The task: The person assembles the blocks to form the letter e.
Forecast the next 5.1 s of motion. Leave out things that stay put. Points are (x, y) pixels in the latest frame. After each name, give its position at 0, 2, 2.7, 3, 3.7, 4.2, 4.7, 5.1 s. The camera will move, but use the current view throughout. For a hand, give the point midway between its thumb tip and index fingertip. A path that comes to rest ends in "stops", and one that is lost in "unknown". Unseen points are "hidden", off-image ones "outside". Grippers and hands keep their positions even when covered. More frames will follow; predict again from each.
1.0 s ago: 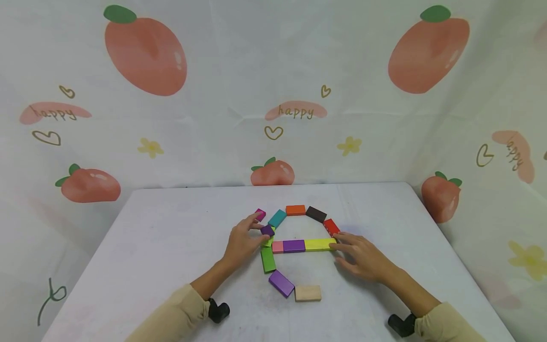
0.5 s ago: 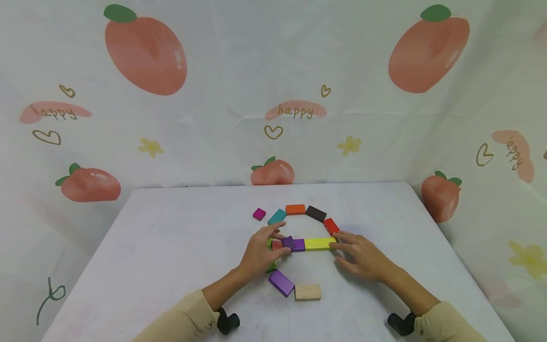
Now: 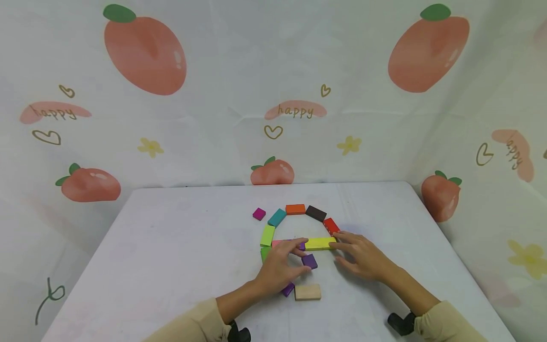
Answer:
small dark purple square block: (309, 261) (327, 291) stops
small magenta square block: (259, 214) (259, 214) (259, 214) (259, 214) (259, 213) (258, 213) (263, 215) (285, 226)
left hand: (308, 256) (329, 284) (295, 231) (266, 208) (255, 208) (255, 209) (261, 211) (283, 222)

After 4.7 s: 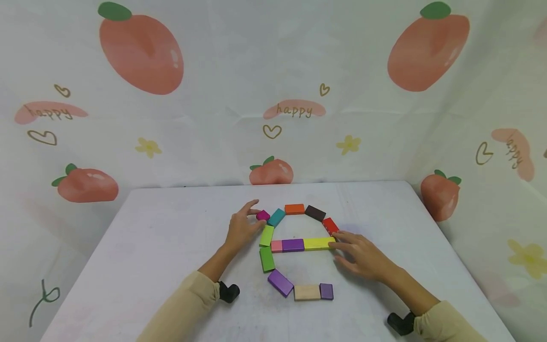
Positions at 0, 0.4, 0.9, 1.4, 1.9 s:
small magenta square block: (262, 216) (284, 226) (318, 254) (340, 281) hidden
left hand: (260, 211) (282, 222) (318, 250) (342, 277) unknown

